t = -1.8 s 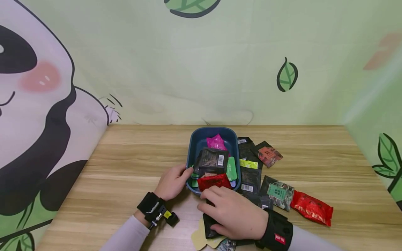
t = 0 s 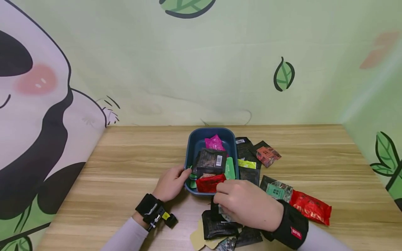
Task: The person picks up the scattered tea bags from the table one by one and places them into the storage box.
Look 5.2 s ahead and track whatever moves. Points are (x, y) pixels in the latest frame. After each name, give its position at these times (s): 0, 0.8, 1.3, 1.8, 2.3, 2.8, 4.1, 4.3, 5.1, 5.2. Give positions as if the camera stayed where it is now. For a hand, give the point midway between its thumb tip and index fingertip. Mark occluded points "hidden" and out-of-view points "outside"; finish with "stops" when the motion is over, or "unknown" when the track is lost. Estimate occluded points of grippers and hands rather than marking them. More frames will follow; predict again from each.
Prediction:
black tea sachet with red label: (215, 201) (215, 167) (223, 163) stops
tea sachet with white label: (224, 213) (224, 213) (224, 213) (224, 213) hidden hidden (217, 201) (209, 178) (205, 154) (205, 154)
right hand: (214, 198) (219, 164) (211, 167) (204, 190) (200, 215) (210, 215) (212, 196) (212, 175) (207, 151) (206, 154)

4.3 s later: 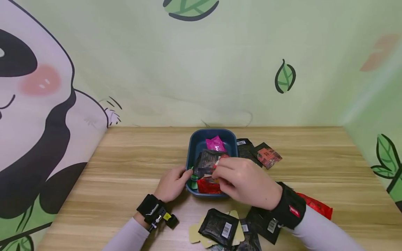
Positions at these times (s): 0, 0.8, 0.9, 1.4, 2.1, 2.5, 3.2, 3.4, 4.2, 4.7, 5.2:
tea sachet with white label: (210, 178) (206, 155) stops
glossy black tea sachet with barcode: (218, 227) (218, 227) (218, 227) (218, 227) (212, 229) (213, 225) (216, 224) (215, 224) (213, 171) (210, 165) (210, 164)
right hand: (213, 175) (208, 152) (207, 155) (212, 190) (210, 231) (210, 229) (212, 230) (211, 225) (215, 170) (207, 162) (209, 179)

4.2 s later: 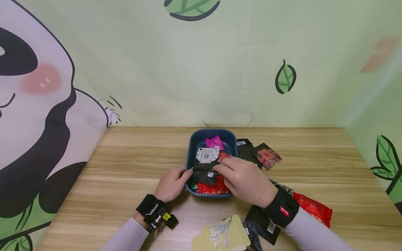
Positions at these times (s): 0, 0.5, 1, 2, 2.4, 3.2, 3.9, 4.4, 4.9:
pale yellow bottle-shaped packet: (222, 236) (222, 236) (222, 236) (213, 241) (215, 241) (213, 198) (209, 156) (211, 152) (211, 152)
right hand: (215, 170) (207, 162) (209, 179) (210, 232) (210, 234) (211, 192) (207, 155) (211, 162) (214, 204)

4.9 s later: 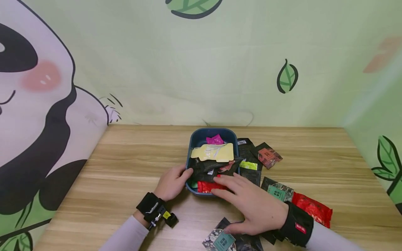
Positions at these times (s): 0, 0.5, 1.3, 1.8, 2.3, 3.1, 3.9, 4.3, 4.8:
black tea sachet with teal label: (221, 239) (221, 239) (215, 244) (215, 247) (212, 213) (213, 169) (217, 165) (215, 168) (215, 168)
right hand: (214, 203) (213, 231) (211, 243) (211, 241) (210, 208) (208, 168) (213, 157) (215, 168) (221, 206)

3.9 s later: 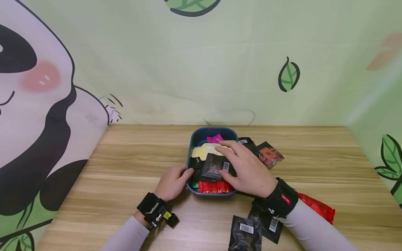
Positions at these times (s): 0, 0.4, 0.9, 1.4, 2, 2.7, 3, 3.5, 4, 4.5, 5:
dark tea sachet with barcode: (246, 235) (246, 235) (246, 235) (239, 240) (239, 240) (229, 212) (221, 190) (215, 160) stops
right hand: (214, 157) (216, 168) (222, 207) (226, 234) (225, 237) (221, 205) (214, 186) (207, 157) unknown

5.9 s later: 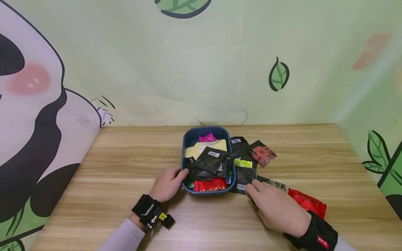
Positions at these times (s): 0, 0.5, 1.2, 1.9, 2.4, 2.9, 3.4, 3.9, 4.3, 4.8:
black tea sachet with barcode: (251, 197) (224, 174) (211, 165) stops
black tea sachet with orange label: (262, 153) (262, 153) (262, 153) (262, 153) (256, 150) (257, 150) (256, 143) (228, 136) (207, 143) (202, 142)
right hand: (244, 194) (223, 169) (200, 163) (237, 140) (245, 143) (250, 149) (257, 146) (231, 137) (213, 142) (208, 140)

